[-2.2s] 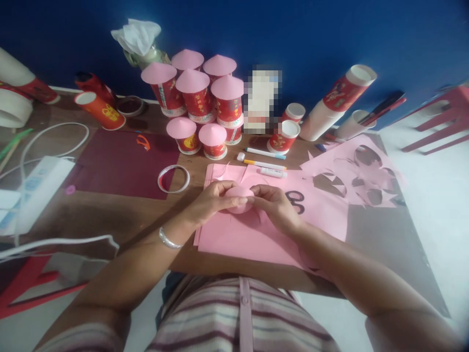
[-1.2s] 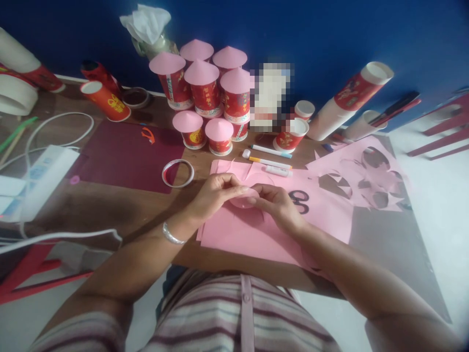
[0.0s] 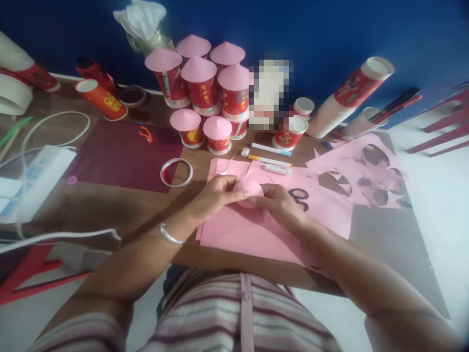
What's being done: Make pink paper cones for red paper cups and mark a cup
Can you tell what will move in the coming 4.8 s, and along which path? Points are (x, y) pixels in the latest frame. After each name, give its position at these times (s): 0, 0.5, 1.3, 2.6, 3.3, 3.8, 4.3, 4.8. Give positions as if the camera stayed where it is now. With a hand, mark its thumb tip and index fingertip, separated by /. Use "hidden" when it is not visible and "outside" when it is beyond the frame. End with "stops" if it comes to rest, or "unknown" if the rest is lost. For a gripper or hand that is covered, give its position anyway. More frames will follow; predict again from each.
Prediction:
pink paper cone: (248, 193) (247, 189) (246, 190) (246, 189) (247, 186) (209, 162) (196, 162) (188, 162)
left hand: (253, 193)/(245, 194) (255, 196)/(251, 191) (249, 187)/(251, 189) (239, 174)/(237, 183) (237, 171)/(235, 182) (201, 158)/(197, 164) (188, 157)/(184, 162) (177, 157)/(174, 165)
right hand: (247, 199)/(247, 201) (250, 194)/(249, 198) (253, 191)/(253, 199) (255, 188)/(256, 196) (261, 181)/(259, 190) (254, 187)/(249, 184) (252, 191)/(249, 192) (253, 192)/(249, 193)

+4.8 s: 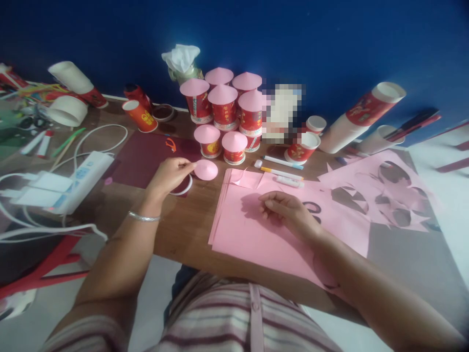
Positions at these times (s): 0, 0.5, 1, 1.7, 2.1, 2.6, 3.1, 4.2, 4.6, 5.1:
small red paper cup: (302, 148) (302, 148) (302, 148) (302, 148) (302, 148) (302, 148) (302, 148) (292, 168) (262, 196) (263, 193)
black-handled scissors: (311, 210) (311, 210) (311, 210) (290, 205) (298, 204) (315, 207) (315, 207) (315, 207) (315, 207) (285, 204)
left hand: (197, 165)/(194, 172) (235, 186)/(235, 182) (243, 185)/(242, 187) (253, 190)/(246, 195) (260, 200)/(248, 207) (244, 185)/(238, 181) (254, 183)/(259, 186) (253, 178)/(258, 181) (253, 167)/(256, 169) (245, 175)/(264, 169)
right hand: (265, 201)/(261, 202) (262, 204)/(259, 204) (282, 199)/(277, 199) (285, 193)/(280, 197) (304, 204)/(309, 212) (299, 187)/(300, 188) (309, 185)/(300, 185) (295, 174)/(307, 144) (261, 204)/(265, 180) (287, 195)/(283, 192)

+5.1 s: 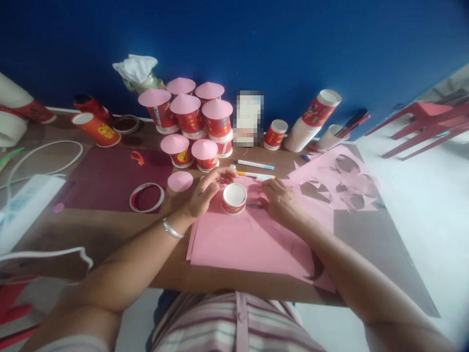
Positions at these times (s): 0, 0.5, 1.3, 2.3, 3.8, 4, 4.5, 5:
white marker with orange end: (256, 176) (256, 176) (255, 174) (245, 175) (272, 161) (270, 163) stops
orange marker cap: (241, 173) (241, 173) (240, 173) (227, 174) (230, 181) stops
black-handled scissors: (259, 205) (260, 206) (291, 201) stops
left hand: (214, 183)/(235, 175) (239, 222)/(245, 184) (244, 214)/(242, 183) (231, 178)/(230, 174) (230, 182)/(233, 181) (228, 183)/(233, 181) (220, 188)/(232, 178) (246, 212)/(247, 188)
right hand: (263, 196)/(259, 194) (266, 202)/(267, 204) (262, 175)/(262, 174) (244, 179)/(244, 177) (266, 159)/(263, 158) (265, 162)/(260, 159) (262, 164)/(258, 161) (264, 161)/(260, 159)

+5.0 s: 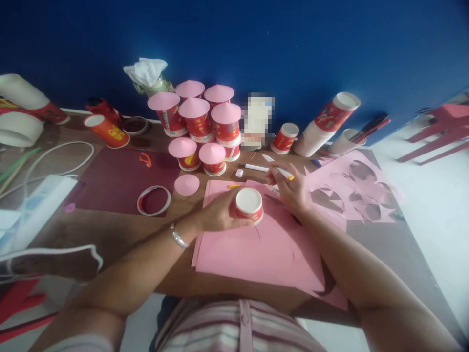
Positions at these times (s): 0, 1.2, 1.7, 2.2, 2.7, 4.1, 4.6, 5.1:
small red paper cup: (249, 205) (245, 191) (242, 189) (241, 189) (244, 190) (236, 197) (233, 200) (235, 196)
white marker with orange end: (283, 173) (272, 198) (276, 200) (263, 204) (263, 207) (260, 205) (258, 201) (259, 199)
left hand: (254, 221)/(256, 195) (239, 187)/(241, 186) (244, 200)/(249, 186) (244, 199)/(248, 187) (252, 197)/(255, 189) unknown
right hand: (274, 168)/(270, 165) (263, 209)/(263, 211) (267, 215)/(268, 209) (254, 211)/(250, 212) (257, 209)/(252, 211) (257, 204)/(252, 204) (256, 208)/(252, 210) (255, 200)/(254, 202)

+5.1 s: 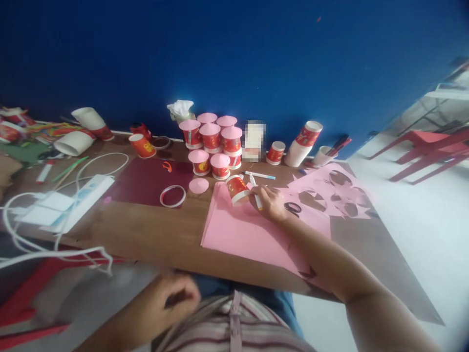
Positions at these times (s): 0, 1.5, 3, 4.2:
white marker with orange end: (255, 192) (267, 189) (270, 218) (270, 213)
left hand: (203, 280)/(200, 284) (250, 198)/(254, 187) (242, 190)/(246, 185) (242, 189)/(246, 183)
right hand: (252, 192)/(251, 195) (267, 181)/(262, 188) (252, 208)/(253, 208) (253, 206)/(253, 204)

